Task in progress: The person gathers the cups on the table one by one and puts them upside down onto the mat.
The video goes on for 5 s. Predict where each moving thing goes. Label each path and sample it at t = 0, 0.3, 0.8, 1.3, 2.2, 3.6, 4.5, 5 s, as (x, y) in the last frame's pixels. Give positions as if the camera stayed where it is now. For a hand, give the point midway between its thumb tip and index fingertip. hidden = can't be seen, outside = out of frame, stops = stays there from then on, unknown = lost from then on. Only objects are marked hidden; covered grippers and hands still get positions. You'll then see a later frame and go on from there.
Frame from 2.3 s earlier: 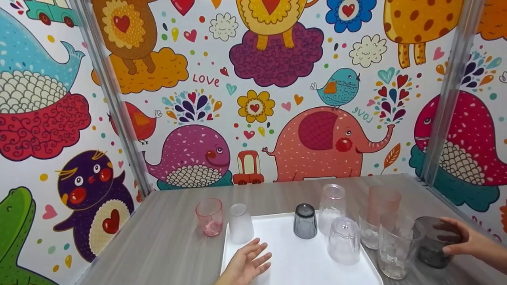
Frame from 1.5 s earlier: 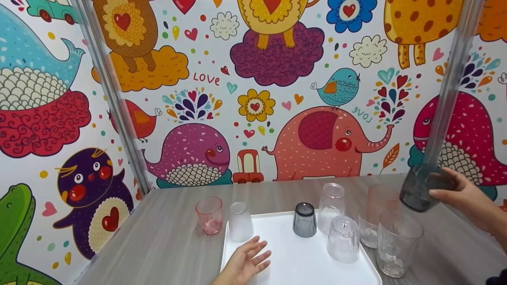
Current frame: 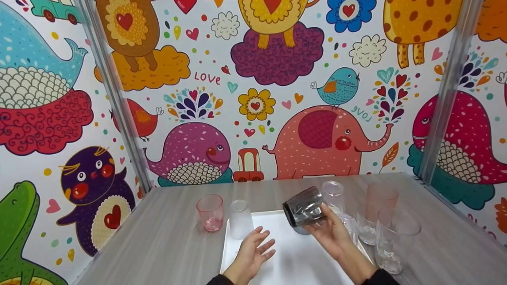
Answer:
large smoky gray cup: (304, 207) (300, 213) (293, 215) (292, 220) (273, 212) (278, 217) stops
left hand: (263, 234) (267, 219) (280, 213) (280, 216) (270, 208) (282, 210) (214, 185) (203, 212)
right hand: (319, 207) (312, 214) (305, 215) (302, 218) (317, 249) (334, 267) stops

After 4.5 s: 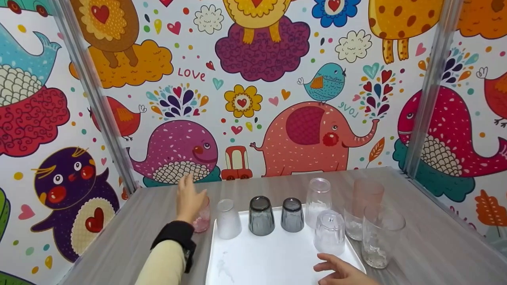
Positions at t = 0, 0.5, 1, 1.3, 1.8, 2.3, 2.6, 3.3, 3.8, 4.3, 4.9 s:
pink faceted cup: (202, 215) (197, 213) (196, 212) (196, 211) (195, 210) (197, 196) (203, 184) (238, 184) (249, 193) (265, 195) (274, 204)
left hand: (200, 185) (189, 213) (194, 212) (194, 211) (191, 210) (186, 198) (193, 188) (226, 187) (239, 198) (252, 203) (241, 211)
right hand: (320, 269) (321, 269) (324, 271) (327, 272) (331, 271) (330, 271) (329, 271) (303, 246) (271, 201) (270, 197) (278, 201)

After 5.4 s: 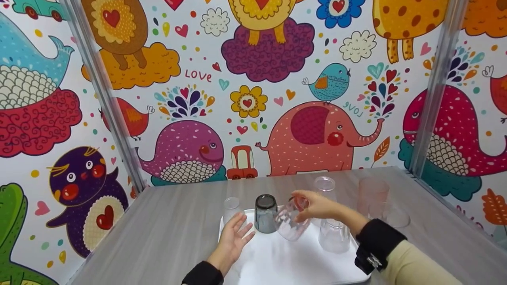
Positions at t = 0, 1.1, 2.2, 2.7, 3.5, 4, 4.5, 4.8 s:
pink faceted cup: (294, 218) (304, 236) stops
left hand: (240, 218) (237, 225) (238, 227) (235, 228) (228, 230) (224, 233) stops
right hand: (292, 211) (294, 231) (293, 234) (297, 213) (388, 206) (394, 235) (387, 219) (386, 222)

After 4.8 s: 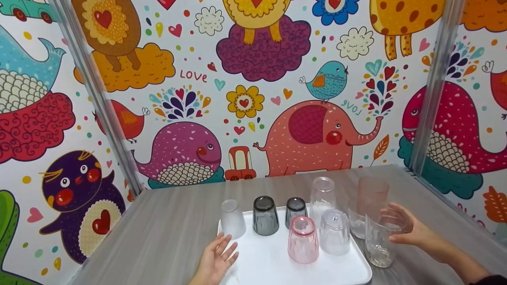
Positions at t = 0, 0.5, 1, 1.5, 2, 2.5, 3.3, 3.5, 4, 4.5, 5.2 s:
tall clear glass: (385, 237) (381, 238) (363, 214) (329, 204) (292, 209) (274, 213) (249, 209) (243, 215) (233, 239) stops
left hand: (224, 239) (224, 239) (230, 237) (236, 231) (258, 213) (258, 213) (228, 208) (223, 208) (234, 224) (238, 221) (240, 220)
right hand: (386, 223) (382, 219) (364, 195) (334, 186) (308, 191) (293, 201) (307, 199) (312, 199) (319, 200) (326, 202) (330, 203)

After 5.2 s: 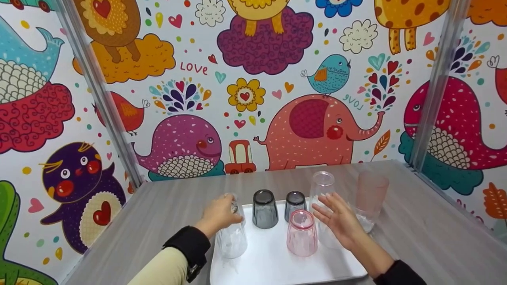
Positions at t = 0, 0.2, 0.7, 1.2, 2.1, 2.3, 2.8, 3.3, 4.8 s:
short clear glass: (364, 216) (364, 216) (364, 216) (364, 216) (362, 214) (363, 214) (367, 208) (359, 190) (280, 210)
left hand: (239, 213) (240, 213) (240, 211) (241, 208) (244, 241) (244, 244) (244, 248) (252, 249) (280, 214)
right hand: (330, 197) (333, 197) (395, 171) (382, 197) (367, 209) (367, 209) (373, 202) (371, 184) (295, 207)

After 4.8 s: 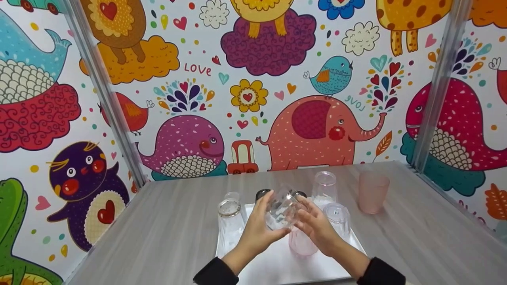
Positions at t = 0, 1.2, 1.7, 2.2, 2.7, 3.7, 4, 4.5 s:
short clear glass: (283, 209) (270, 230) stops
frosted pink tumbler: (372, 193) (372, 193) (372, 193) (372, 193) (372, 193) (372, 192) (372, 192) (368, 173)
left hand: (283, 213) (273, 233) (279, 236) (278, 212) (200, 209) (180, 231) (181, 233) (191, 228)
right hand: (297, 206) (344, 199) (350, 198) (365, 195) (400, 184) (376, 187) (376, 184) (375, 164)

